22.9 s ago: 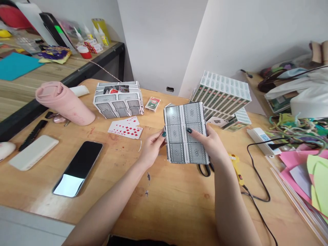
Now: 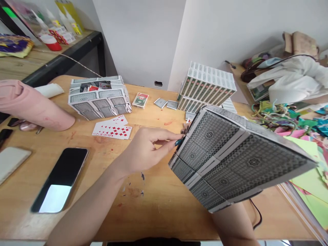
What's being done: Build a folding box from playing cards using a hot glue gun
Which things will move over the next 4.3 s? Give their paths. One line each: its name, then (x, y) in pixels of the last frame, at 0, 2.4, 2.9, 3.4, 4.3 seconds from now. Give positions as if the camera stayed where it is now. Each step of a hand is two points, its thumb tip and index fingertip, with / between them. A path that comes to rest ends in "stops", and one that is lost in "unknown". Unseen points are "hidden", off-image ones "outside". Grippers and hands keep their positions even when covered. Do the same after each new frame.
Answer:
gray patterned playing-card box: (233, 157) (237, 155) (200, 165) (169, 142) (158, 134)
left hand: (175, 143)/(186, 140) (176, 146)/(189, 142) (183, 159)/(180, 137) (172, 132)/(173, 126) (167, 131)/(167, 125)

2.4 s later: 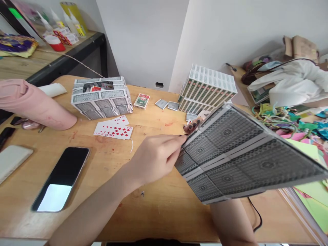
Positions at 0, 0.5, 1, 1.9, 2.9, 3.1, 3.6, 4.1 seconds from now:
gray patterned playing-card box: (238, 156) (201, 166) (170, 143) (160, 134) (158, 133) (159, 134) (160, 131) (170, 125)
left hand: (178, 146)/(190, 143) (185, 159)/(181, 138) (174, 132)/(174, 127) (169, 132)/(169, 126) (171, 130)/(171, 123) (171, 130)/(173, 124) (171, 128)/(174, 121) (173, 140)/(173, 131)

